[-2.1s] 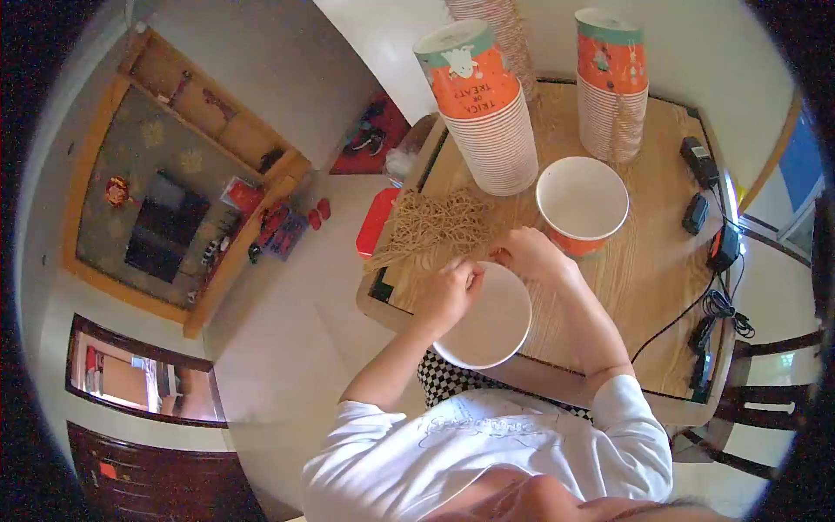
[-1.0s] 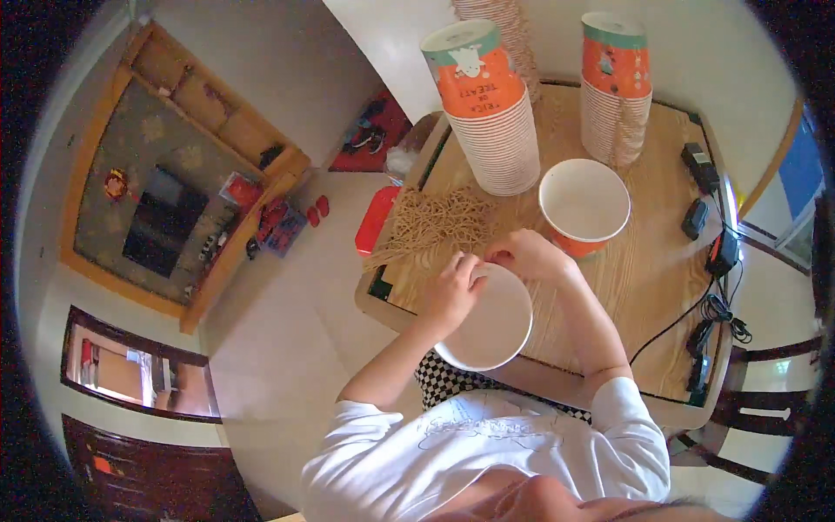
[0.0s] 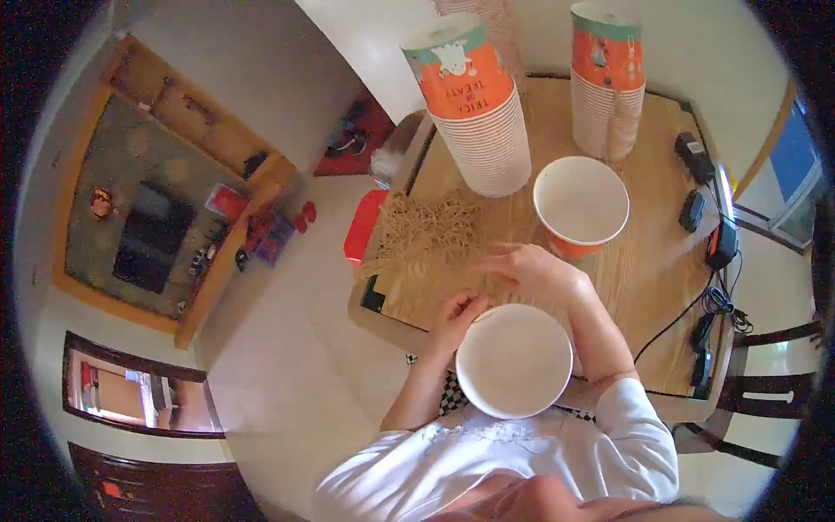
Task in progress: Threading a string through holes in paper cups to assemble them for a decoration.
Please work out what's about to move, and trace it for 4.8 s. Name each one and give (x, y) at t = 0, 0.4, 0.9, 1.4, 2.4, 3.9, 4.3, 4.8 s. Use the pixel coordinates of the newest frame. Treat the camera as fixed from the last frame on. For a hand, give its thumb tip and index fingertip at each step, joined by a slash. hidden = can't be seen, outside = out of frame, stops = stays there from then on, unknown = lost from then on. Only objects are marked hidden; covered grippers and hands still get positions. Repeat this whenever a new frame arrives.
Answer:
left hand: (483, 296)/(489, 304) (483, 303)/(490, 305) (485, 308)/(490, 310) (486, 319)/(486, 317) (485, 315)/(494, 307) (481, 298)/(487, 303) (476, 301)/(482, 303) (470, 293)/(476, 301)
right hand: (495, 279)/(481, 265) (493, 297)/(491, 291) (493, 297)/(498, 295) (497, 306)/(499, 300) (500, 295)/(499, 296) (496, 303)/(493, 299) stops

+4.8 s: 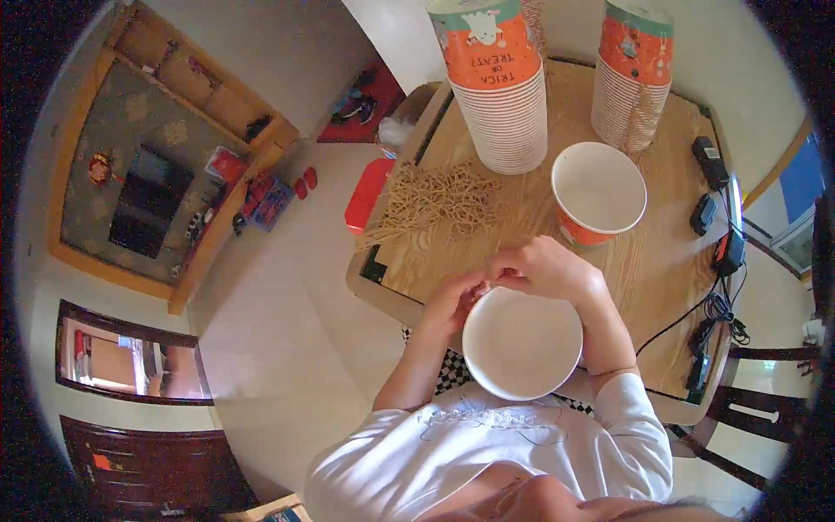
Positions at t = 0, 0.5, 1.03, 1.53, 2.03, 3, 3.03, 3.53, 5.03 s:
piece of brown twine: (489, 281) (494, 279) (499, 280) (496, 280) (499, 270) (484, 271) (487, 270) (500, 272) (514, 267)
left hand: (477, 270)/(483, 279) (479, 277)/(489, 278) (491, 282)/(494, 281) (489, 273)/(495, 279) (484, 277)/(493, 274) (495, 289)/(499, 285) (496, 288)/(501, 283) (506, 288)/(506, 276) (500, 265)/(506, 266)
right hand: (503, 280)/(497, 276) (502, 279)/(499, 275) (506, 271)/(500, 268) (503, 277)/(501, 272) (507, 270)/(506, 266) (497, 268)/(492, 263) (494, 269)/(489, 263) (501, 273)/(499, 262) (528, 260)/(529, 252)

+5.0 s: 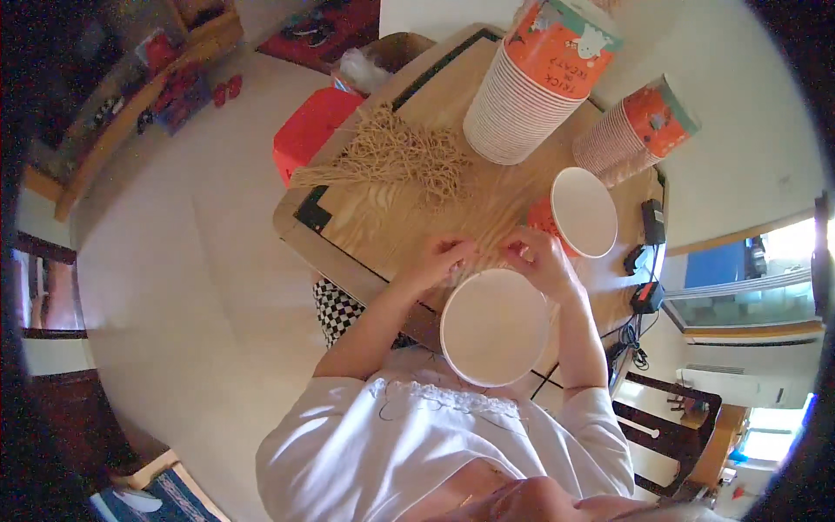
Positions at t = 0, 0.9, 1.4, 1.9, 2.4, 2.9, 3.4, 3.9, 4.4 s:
orange paper cup with white inside: (494, 328) (486, 328) (496, 330) (508, 313) (502, 332) (500, 335) (501, 332) (504, 335) (506, 345)
piece of brown twine: (485, 257) (484, 253) (495, 259) (489, 252) (503, 267) (495, 258) (490, 264) (494, 263) (497, 256)
left hand: (472, 251)/(472, 253) (474, 271)/(476, 257) (477, 270)/(481, 258) (481, 266)/(484, 258) (491, 272)/(492, 266) (486, 266)/(483, 262) (486, 267)/(483, 261) (485, 275)/(480, 269) (485, 293)/(481, 276)
right hand: (505, 256)/(506, 248) (504, 237)/(502, 232) (514, 239)/(517, 230) (512, 248)/(513, 240) (516, 259)/(510, 244) (498, 264)/(493, 255) (512, 241)/(507, 234) (496, 260)/(495, 256) (503, 257)/(503, 253)

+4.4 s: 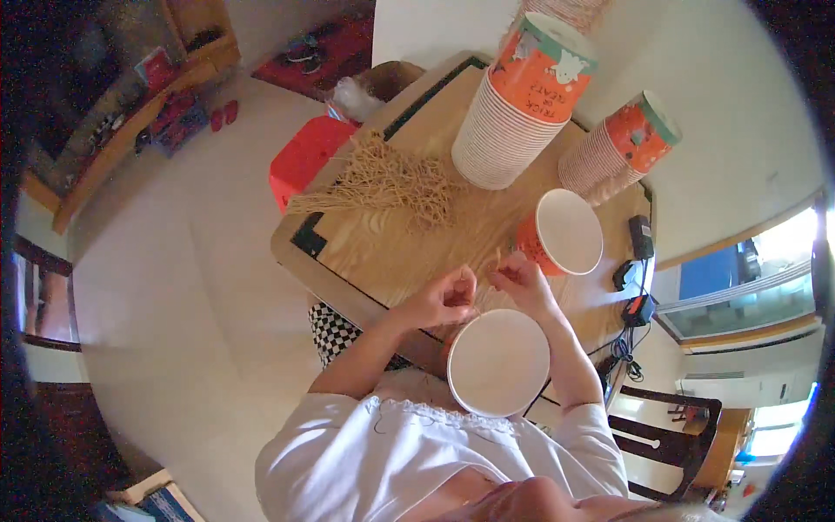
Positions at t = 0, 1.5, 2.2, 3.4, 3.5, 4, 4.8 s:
piece of brown twine: (485, 277) (491, 293) (487, 297) (480, 295) (478, 295) (483, 297) (480, 307)
left hand: (474, 312)/(470, 296) (477, 290)/(481, 299) (482, 300)/(483, 294) (457, 303)/(461, 290) (452, 304)/(457, 296) (467, 308)/(472, 299) (473, 319)/(479, 310)
right hand: (492, 277)/(491, 274) (504, 298)/(503, 292) (496, 297)/(499, 291) (506, 290)/(504, 286) (508, 284)/(506, 279) (501, 286)/(499, 280) (488, 302)/(487, 298)

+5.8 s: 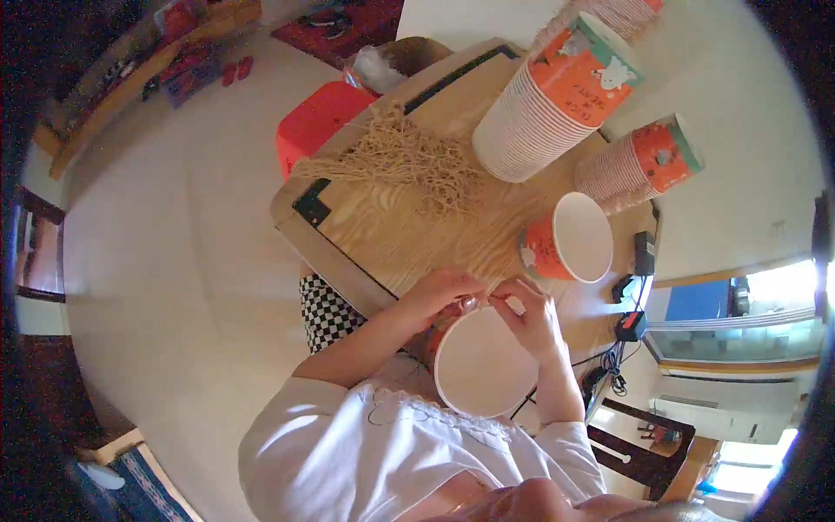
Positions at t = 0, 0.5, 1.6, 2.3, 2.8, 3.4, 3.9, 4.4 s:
piece of brown twine: (485, 298) (484, 288) (470, 290) (471, 301) (470, 300) (469, 297) (473, 293) (476, 290)
left hand: (480, 285)/(482, 294) (478, 293)/(480, 286) (465, 291)/(464, 291) (461, 301)/(461, 301) (461, 299)/(460, 300) (460, 296)/(460, 292) (467, 300)/(468, 287) (473, 298)/(473, 284)
right hand: (498, 301)/(502, 295) (497, 293)/(502, 289) (479, 300)/(481, 292) (482, 304)/(479, 297) (478, 304)/(478, 299) (476, 303)/(478, 299) (481, 296)/(479, 289) (484, 294)/(484, 288)

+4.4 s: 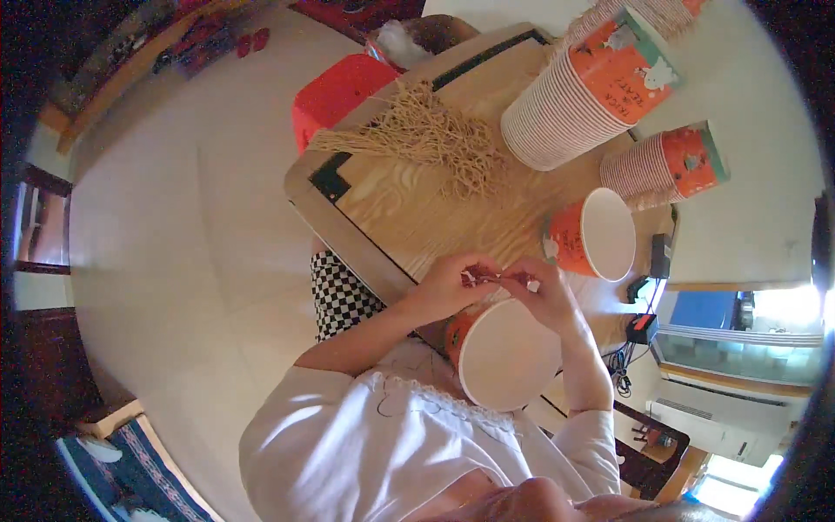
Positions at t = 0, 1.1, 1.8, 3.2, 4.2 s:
left hand: (494, 288)/(495, 273) (494, 283)/(496, 270) (482, 275)/(482, 269) (484, 271)/(483, 269) (491, 264)/(490, 262)
right hand: (505, 284)/(506, 278) (507, 281)/(508, 272) (508, 282)/(509, 276) (509, 273)/(508, 260) (508, 286)/(512, 274)

